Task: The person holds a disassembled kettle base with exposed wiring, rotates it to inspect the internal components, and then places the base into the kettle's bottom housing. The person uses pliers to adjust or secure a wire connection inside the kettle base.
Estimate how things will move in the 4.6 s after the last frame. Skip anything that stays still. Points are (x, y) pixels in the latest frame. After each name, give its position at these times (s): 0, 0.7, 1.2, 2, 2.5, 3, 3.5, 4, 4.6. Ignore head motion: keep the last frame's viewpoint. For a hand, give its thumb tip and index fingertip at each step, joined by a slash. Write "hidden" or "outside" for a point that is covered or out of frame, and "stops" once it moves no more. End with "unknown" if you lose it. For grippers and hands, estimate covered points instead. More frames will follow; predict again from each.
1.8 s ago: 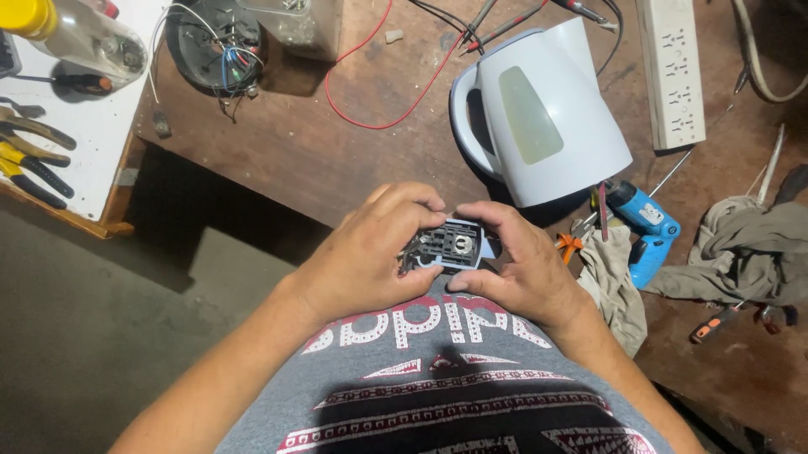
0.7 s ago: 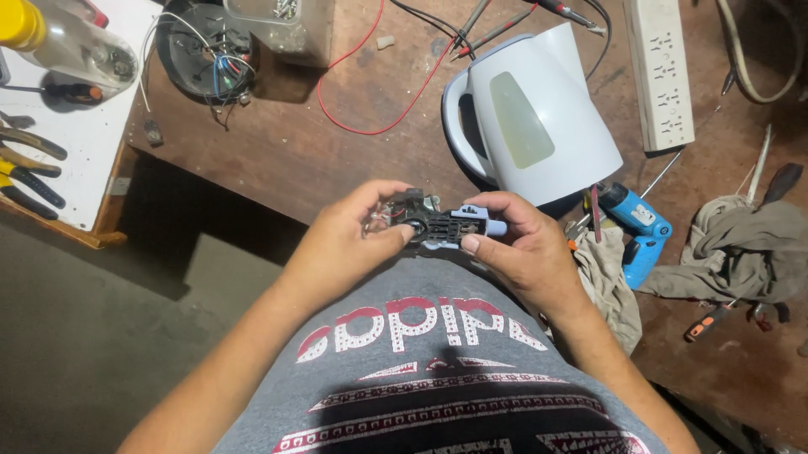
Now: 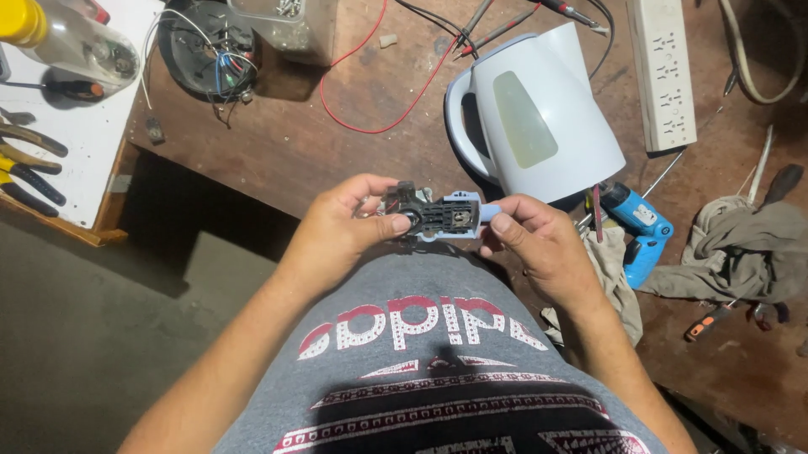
black kettle switch assembly with blue lever: (434, 216) (434, 220) (425, 217) (373, 171) (360, 145) (368, 133) (373, 122) stops
left hand: (406, 224)/(403, 186) (407, 225)/(404, 190) (403, 221)/(403, 191) (344, 168)/(357, 134) (330, 136)/(345, 120) (344, 110)/(351, 122) (352, 99)/(359, 125) (354, 97)/(359, 124) (359, 109)/(362, 133)
right hand: (492, 216)/(480, 215) (492, 214)/(482, 222) (482, 211)/(473, 217) (427, 174)/(426, 172) (409, 150)/(408, 160) (411, 135)/(406, 156) (419, 120)/(411, 142) (418, 115)/(410, 139) (413, 111)/(406, 133)

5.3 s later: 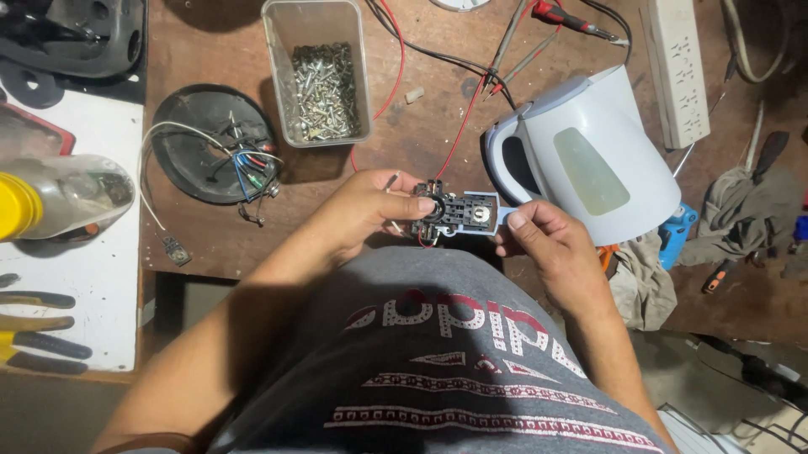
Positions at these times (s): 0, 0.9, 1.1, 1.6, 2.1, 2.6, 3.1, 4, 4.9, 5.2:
black kettle switch assembly with blue lever: (456, 212) (436, 235) (410, 254) (377, 286) (457, 302) (455, 326) (603, 348) (608, 266) (625, 245) (618, 244)
white electric kettle body: (592, 161) (589, 167) (588, 163) (603, 168) (598, 165) (608, 194) (579, 264) (552, 235) (623, 235) (631, 236)
left hand: (432, 207)/(427, 194) (412, 242)/(409, 214) (389, 269)/(386, 240) (355, 315)/(354, 291) (441, 322)/(433, 301) (438, 350)/(431, 320) (586, 369)/(567, 321) (600, 271)/(585, 235) (606, 258)/(600, 215) (592, 261)/(589, 215)
right hand: (509, 214)/(503, 227) (623, 139)/(659, 102) (645, 124)/(673, 90) (723, 197)/(732, 165) (652, 183)/(657, 151) (690, 161)/(681, 147) (571, 219)/(579, 207) (539, 191)/(558, 168) (654, 180)/(640, 171) (656, 180)/(645, 175)

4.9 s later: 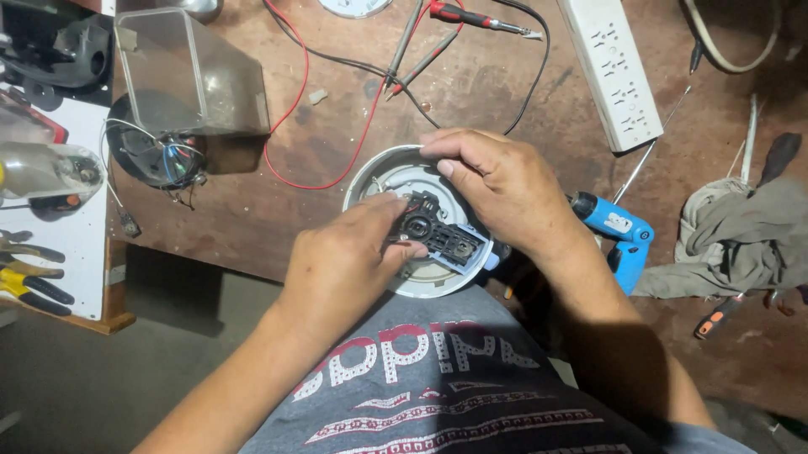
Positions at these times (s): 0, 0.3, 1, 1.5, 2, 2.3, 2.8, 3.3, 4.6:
black kettle switch assembly with blue lever: (439, 236) (438, 235) (436, 241) (422, 241) (426, 256) (427, 261) (429, 266) (425, 260) (428, 252)
white electric kettle body: (419, 221) (421, 221) (421, 229) (410, 239) (409, 262) (415, 267) (414, 274) (399, 268) (394, 230)
left hand: (415, 247)/(408, 201) (407, 251)/(403, 201) (383, 250)/(386, 210) (395, 281)/(381, 234) (402, 296)/(389, 238) (401, 275)/(385, 260) (403, 271)/(406, 252) (392, 241)/(405, 215) (377, 278)/(430, 216)
right hand: (441, 161)/(422, 151) (438, 161)/(422, 154) (441, 171)/(425, 160) (436, 273)/(446, 214) (438, 288)/(446, 236) (435, 282)/(442, 242) (441, 279)/(441, 245) (439, 279)/(432, 243) (419, 281)/(457, 224)

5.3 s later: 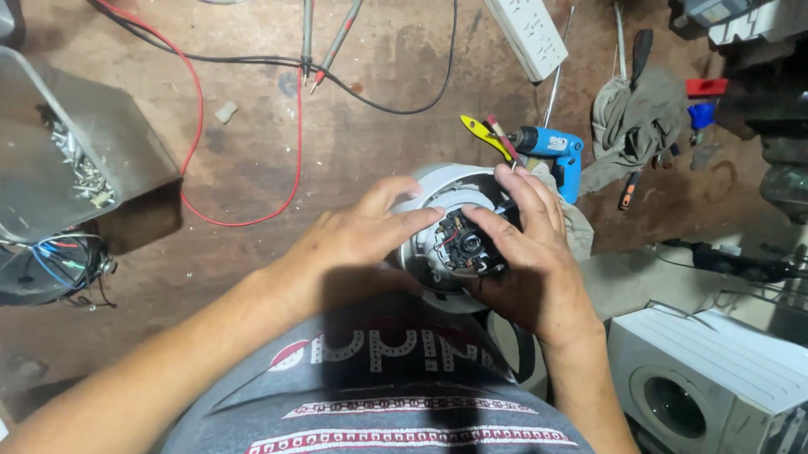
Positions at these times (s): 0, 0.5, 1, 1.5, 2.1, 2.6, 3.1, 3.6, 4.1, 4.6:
black kettle switch assembly with blue lever: (467, 243) (470, 243) (488, 240) (488, 242) (486, 246) (489, 243) (507, 245) (509, 231) (509, 255) (501, 258)
white electric kettle body: (461, 236) (460, 238) (476, 243) (475, 247) (471, 248) (476, 247) (478, 250) (501, 252) (510, 254) (524, 263)
left hand: (421, 289)/(439, 209) (417, 290)/(437, 212) (434, 269)/(443, 234) (448, 240)/(468, 234) (450, 243)/(452, 228) (466, 242)/(464, 217) (474, 262)/(481, 227) (511, 247)/(482, 211) (513, 253)/(485, 224) (497, 255)/(509, 220)
right hand: (463, 267)/(468, 209) (487, 274)/(475, 209) (495, 275)/(512, 249) (493, 279)/(528, 242) (491, 277)/(532, 237) (496, 284)/(535, 229) (526, 275)/(529, 227) (530, 275)/(539, 209) (534, 262)/(560, 195) (542, 263)/(560, 224)

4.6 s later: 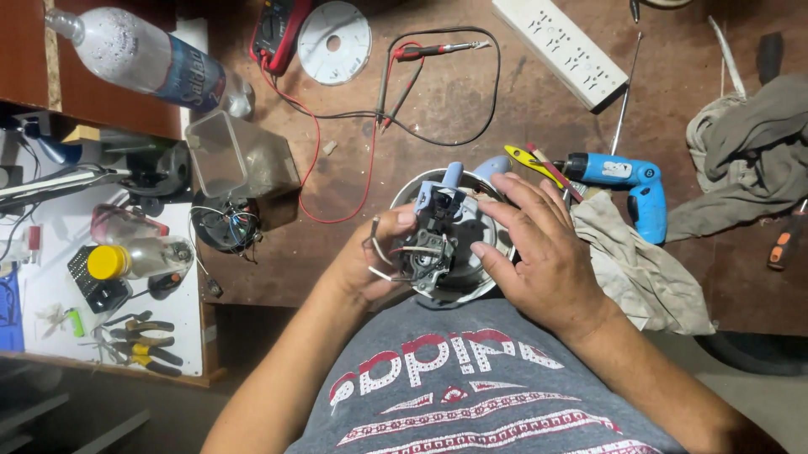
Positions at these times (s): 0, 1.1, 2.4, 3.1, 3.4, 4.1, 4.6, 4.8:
black kettle switch assembly with blue lever: (434, 232) (439, 217) (417, 211) (401, 220) (400, 222) (391, 195) (438, 218) (444, 218)
left hand: (416, 221)/(455, 205) (431, 194)/(443, 210) (396, 206)/(421, 181) (381, 225)/(407, 187) (387, 218)/(413, 193) (374, 191)/(394, 168) (428, 243)/(419, 201) (447, 263)/(426, 202)
right hand: (474, 243)/(480, 203) (455, 236)/(455, 232) (472, 243)/(473, 222) (462, 247)/(457, 240) (468, 250)/(457, 239) (439, 295)/(408, 274) (449, 233)/(451, 185) (456, 227)/(446, 190)

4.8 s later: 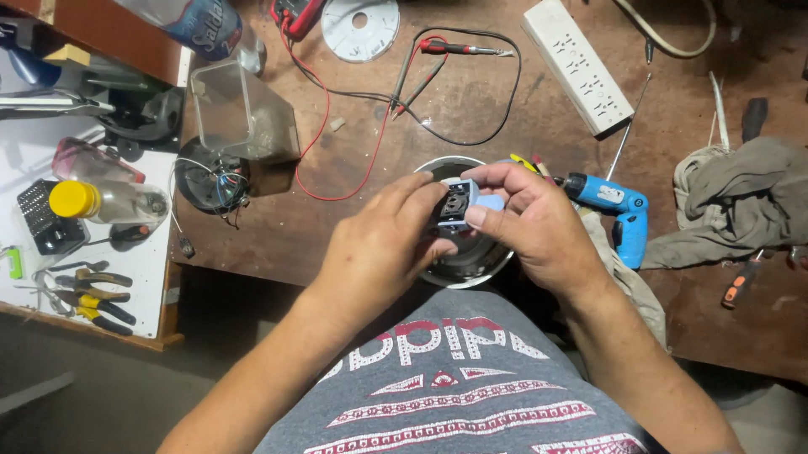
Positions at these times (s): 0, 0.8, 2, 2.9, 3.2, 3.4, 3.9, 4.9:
black kettle switch assembly with blue lever: (456, 207) (446, 213) (430, 225) (460, 210) (464, 208) (466, 210) (466, 212) (464, 219)
left hand: (451, 251)/(442, 187) (392, 247)/(402, 210) (417, 279)/(390, 208) (456, 253)/(418, 223) (456, 252)/(423, 221) (453, 251)/(421, 219) (457, 256)/(422, 222) (441, 303)/(433, 231)
right hand: (468, 216)/(461, 180) (496, 202)/(471, 177) (484, 205)/(468, 169) (500, 220)/(502, 184) (500, 221)/(500, 186) (499, 220)/(499, 185) (499, 221)/(497, 189) (511, 228)/(509, 196)

